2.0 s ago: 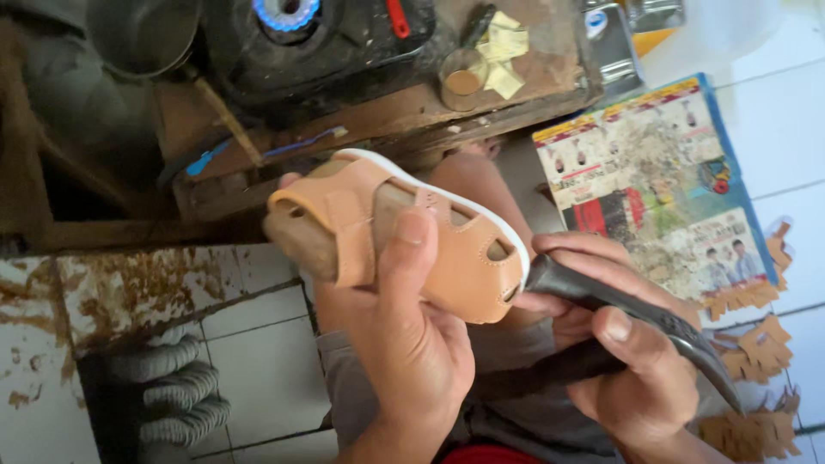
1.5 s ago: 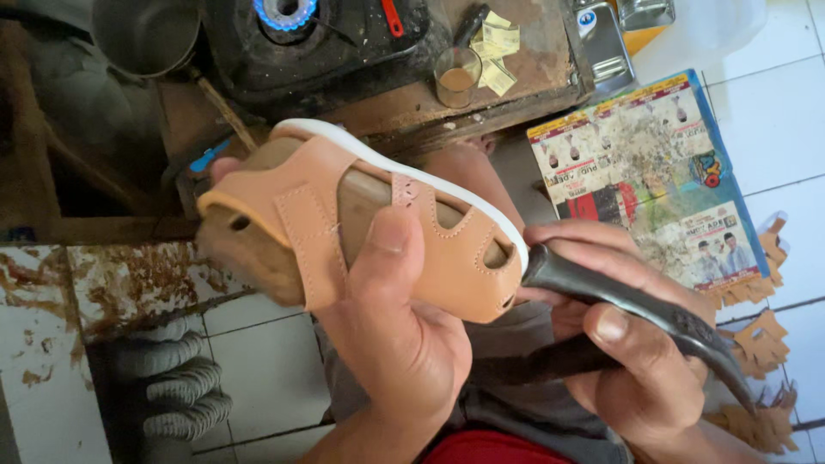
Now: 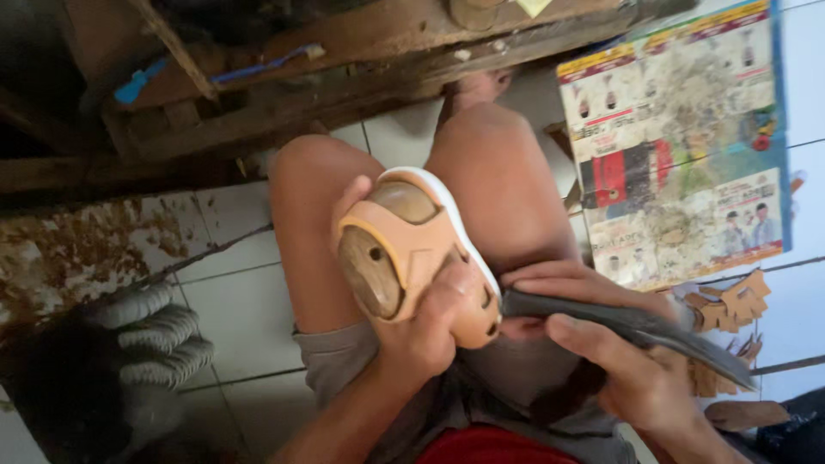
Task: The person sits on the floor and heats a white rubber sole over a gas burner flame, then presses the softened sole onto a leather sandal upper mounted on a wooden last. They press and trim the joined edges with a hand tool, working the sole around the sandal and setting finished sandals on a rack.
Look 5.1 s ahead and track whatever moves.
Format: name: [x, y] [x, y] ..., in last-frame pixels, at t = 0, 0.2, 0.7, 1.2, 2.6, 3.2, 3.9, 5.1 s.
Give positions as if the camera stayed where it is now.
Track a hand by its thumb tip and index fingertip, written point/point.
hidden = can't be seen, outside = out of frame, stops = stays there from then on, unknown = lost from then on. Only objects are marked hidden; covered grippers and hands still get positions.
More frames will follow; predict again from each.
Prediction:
tan sandal with white sole on wooden last: [419, 255] [426, 264] [425, 290] [416, 290] [432, 295] [489, 313] [551, 311] [551, 254]
black cobbler's hammer: [612, 338] [631, 324] [622, 288] [612, 292] [606, 283] [659, 201] [678, 272] [678, 272]
left hand: [450, 272]/[371, 197] [456, 297]/[381, 209] [444, 336]/[391, 214] [402, 296]/[414, 221] [431, 309]/[438, 233] [519, 406]/[482, 241] [618, 391]/[532, 212] [576, 283]/[582, 196]
right hand: [564, 332]/[530, 303] [550, 337]/[522, 303] [581, 326]/[526, 305] [541, 323]/[505, 289] [535, 305]/[506, 271] [614, 192]/[613, 155] [545, 384]/[596, 303] [563, 341]/[632, 221]

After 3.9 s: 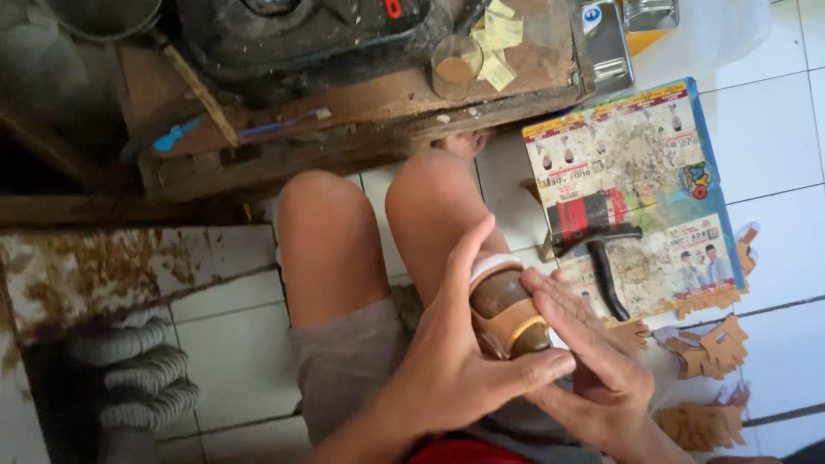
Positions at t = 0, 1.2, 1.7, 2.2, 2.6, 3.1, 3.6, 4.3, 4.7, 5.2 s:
tan sandal with white sole on wooden last: [507, 307] [493, 245] [534, 223] [538, 408] [411, 302] [412, 287] [470, 351] [477, 346] [488, 336] [490, 336]
left hand: [560, 368]/[489, 228] [511, 265]/[517, 206] [540, 268]/[541, 177] [457, 433]/[548, 356] [388, 355]/[382, 238] [410, 373]/[375, 248] [499, 379]/[444, 305] [501, 356]/[434, 340] [513, 336]/[432, 317] [517, 332]/[440, 313]
right hand: [508, 379]/[539, 295] [521, 337]/[560, 228] [537, 251]/[534, 178] [575, 380]/[534, 296] [509, 324]/[451, 266] [504, 394]/[480, 267] [502, 435]/[494, 312] [513, 445]/[489, 318] [529, 439]/[500, 305] [538, 436]/[508, 313]

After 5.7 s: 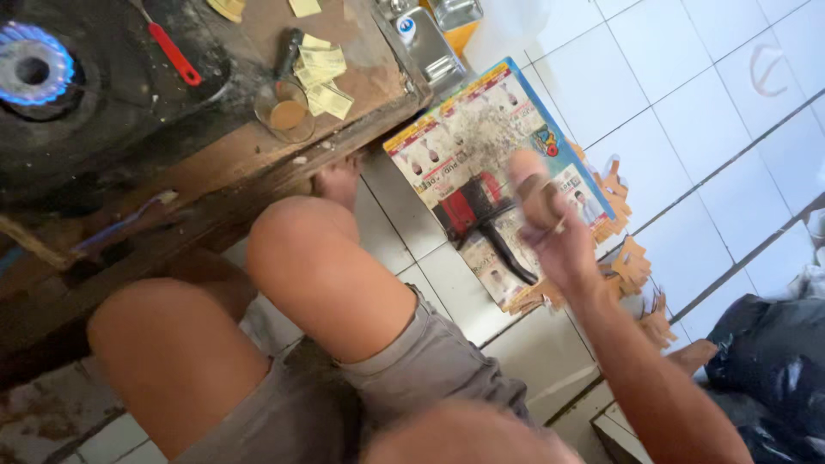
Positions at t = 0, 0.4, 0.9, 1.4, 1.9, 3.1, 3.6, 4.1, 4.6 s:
tan sandal with white sole on wooden last: [535, 191] [550, 188] [550, 187] [518, 125] [382, 263] [425, 254] [310, 438] [264, 391] outside
left hand: [468, 393]/[416, 313] [502, 383]/[506, 322] [448, 310]/[458, 288] [399, 255]/[413, 236] [396, 247]/[384, 205] [436, 289]/[393, 246] outside/[335, 371] [270, 460]/[178, 368] outside
right hand: [556, 182]/[537, 175] [567, 182]/[579, 175] [546, 199]/[571, 183] [529, 169]/[494, 140] [451, 255]/[417, 242] [425, 279]/[410, 218] [357, 384]/[300, 322] [362, 383]/[306, 342] outside

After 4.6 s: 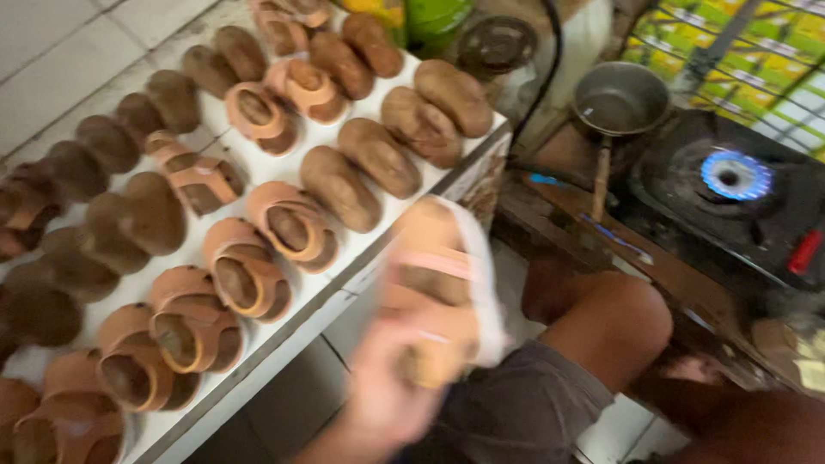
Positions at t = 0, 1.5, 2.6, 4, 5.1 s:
tan sandal with white sole on wooden last: [441, 290] [165, 161] hidden hidden hidden
tan leather sandal upper on wooden last: [196, 174] [231, 121] [640, 297] [823, 342] outside
white rubber sole: hidden hidden hidden [491, 289] [565, 195]
left hand: [414, 321]/[426, 270] [135, 137]/[133, 125] [605, 300]/[633, 265] [496, 292]/[494, 289] [561, 205]/[567, 185]
right hand: [701, 384]/[684, 311] [300, 142]/[305, 117] outside outside/[811, 321] outside

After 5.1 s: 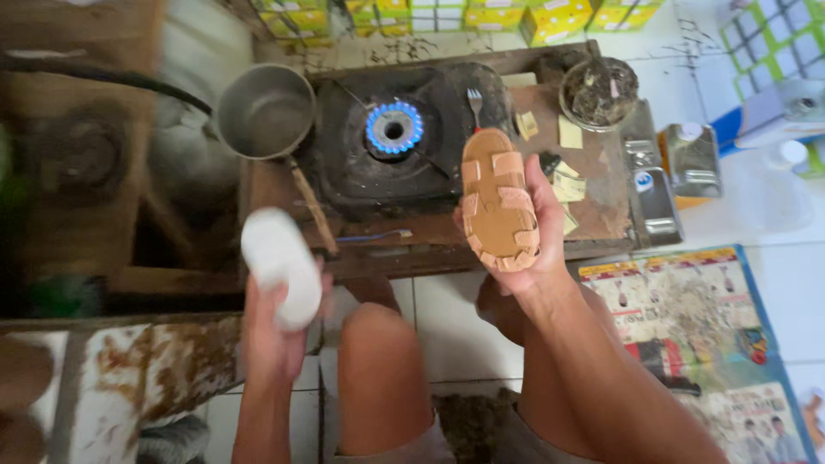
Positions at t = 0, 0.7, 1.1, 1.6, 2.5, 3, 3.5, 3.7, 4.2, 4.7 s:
tan leather sandal upper on wooden last: [499, 201] [515, 198] [501, 201] [509, 200] [447, 128] [391, 109] [333, 73] [357, 93] [441, 168] [521, 367]
white rubber sole: [281, 267] [373, 100] [339, 121] [379, 96] [355, 124] [400, 300] [401, 279] [395, 276] [395, 271] [420, 356]
left hand: [281, 286]/[278, 250] [393, 111]/[319, 41] [326, 108]/[318, 89] [393, 116]/[334, 53] [368, 163]/[326, 110] [388, 282]/[410, 264] [371, 263]/[405, 234] [365, 260]/[402, 231] [354, 257]/[384, 222] [355, 338]/[403, 286]
right hand: [538, 158]/[490, 150] [556, 156]/[510, 153] [536, 156]/[492, 153] [543, 160]/[502, 158] [448, 93]/[441, 90] [367, 111]/[391, 93] [304, 76]/[321, 51] [328, 92]/[359, 84] [437, 123]/[419, 129] [565, 330]/[490, 313]

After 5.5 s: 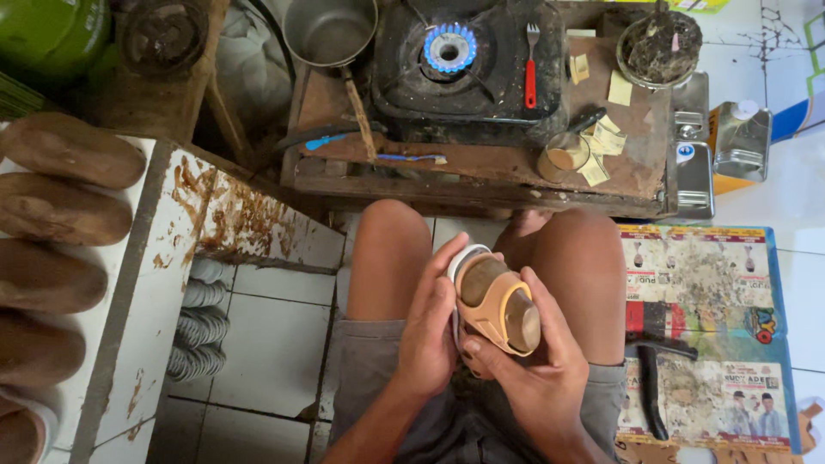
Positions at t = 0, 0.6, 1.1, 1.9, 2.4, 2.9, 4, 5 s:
tan leather sandal upper on wooden last: [496, 307] [495, 332] [488, 377] [487, 389] [496, 388] [504, 393] outside outside
white rubber sole: [462, 271] [470, 280] [464, 322] [461, 335] [467, 336] [472, 347] [513, 429] [512, 418]
left hand: [439, 279]/[464, 238] [441, 302]/[467, 261] [423, 349]/[462, 304] [415, 361]/[458, 318] [427, 358]/[462, 318] [438, 372]/[465, 323] [494, 426]/[539, 409] [472, 421]/[508, 427]
right hand: [472, 341]/[530, 274] [462, 357]/[521, 297] [447, 405]/[527, 343] [449, 424]/[526, 362] [465, 429]/[503, 331] [473, 437]/[488, 345] outside/[566, 427] outside/[552, 426]

